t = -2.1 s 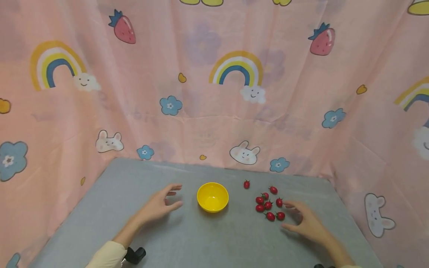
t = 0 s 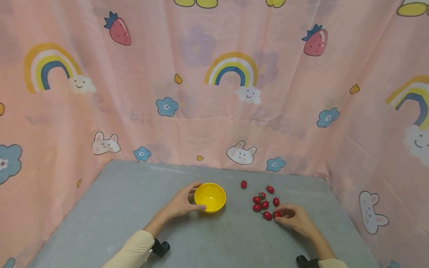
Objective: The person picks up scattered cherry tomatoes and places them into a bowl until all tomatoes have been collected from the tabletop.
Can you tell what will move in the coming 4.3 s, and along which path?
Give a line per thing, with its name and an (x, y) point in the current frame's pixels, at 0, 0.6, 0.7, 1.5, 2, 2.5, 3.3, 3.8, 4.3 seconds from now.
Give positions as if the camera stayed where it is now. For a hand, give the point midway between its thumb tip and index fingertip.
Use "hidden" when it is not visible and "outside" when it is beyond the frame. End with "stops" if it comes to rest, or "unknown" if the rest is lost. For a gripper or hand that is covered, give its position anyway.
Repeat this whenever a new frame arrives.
red cherry tomato: (277, 215) (280, 214) (282, 213) (268, 195) (252, 191) (239, 190) (222, 193) (207, 200) (207, 200)
right hand: (279, 214) (282, 212) (284, 211) (272, 195) (256, 192) (244, 189) (228, 191) (236, 192) (255, 195)

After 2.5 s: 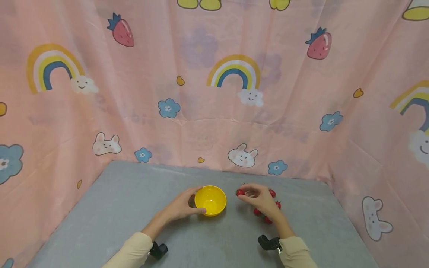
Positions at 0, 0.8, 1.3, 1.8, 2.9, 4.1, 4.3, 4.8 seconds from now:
red cherry tomato: (240, 193) (223, 196) (207, 203) stops
red cherry tomato: (278, 205) (278, 205) (278, 205) (278, 205) (278, 205) (279, 203) (279, 201) (270, 198)
right hand: (245, 192) (229, 194) (237, 195) (256, 198) (281, 204) (282, 202) (282, 200) (274, 198)

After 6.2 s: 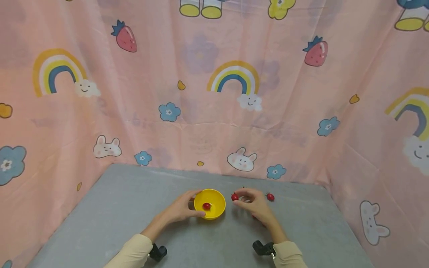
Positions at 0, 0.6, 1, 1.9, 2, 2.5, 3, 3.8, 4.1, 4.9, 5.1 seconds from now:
red cherry tomato: (235, 197) (224, 199) (211, 212) stops
red cherry tomato: (267, 223) (267, 223) (267, 223) (267, 223) (267, 223) (267, 223) (267, 223) (267, 223) (267, 222) (271, 208) (267, 206)
right hand: (240, 197) (230, 199) (228, 200) (256, 205) (260, 206) (273, 216) (272, 221) (270, 222) (270, 221) (274, 207) (270, 205)

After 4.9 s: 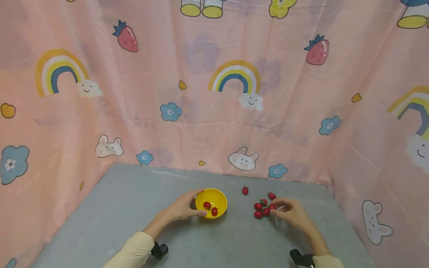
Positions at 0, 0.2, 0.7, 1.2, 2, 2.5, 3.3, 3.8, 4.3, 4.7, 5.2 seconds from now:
red cherry tomato: (272, 208) (268, 206) (254, 201) (237, 197) (222, 197) (216, 206) stops
right hand: (275, 206) (271, 205) (257, 201) (242, 197) (228, 195) (238, 195) (267, 202) (274, 208) (271, 210) stops

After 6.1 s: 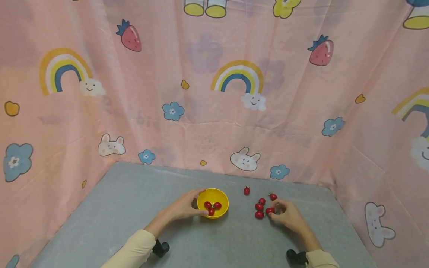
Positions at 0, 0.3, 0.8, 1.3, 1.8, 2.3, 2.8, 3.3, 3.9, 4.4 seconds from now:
red cherry tomato: (270, 211) (271, 207) (266, 199) (253, 196) (240, 193) (231, 193) (225, 200) (216, 212) stops
right hand: (276, 211) (277, 207) (271, 199) (258, 196) (247, 194) (237, 194) (231, 200) (234, 201) (260, 201) (278, 198)

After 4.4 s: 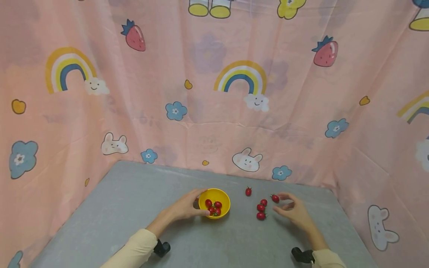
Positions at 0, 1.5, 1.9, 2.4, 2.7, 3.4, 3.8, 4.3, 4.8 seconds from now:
red cherry tomato: (276, 198) (276, 197) (277, 197) (277, 199) (275, 200) (268, 201) (259, 199) (245, 197) (230, 197)
right hand: (280, 200) (280, 196) (281, 197) (281, 198) (279, 199) (272, 200) (263, 198) (249, 196) (235, 197)

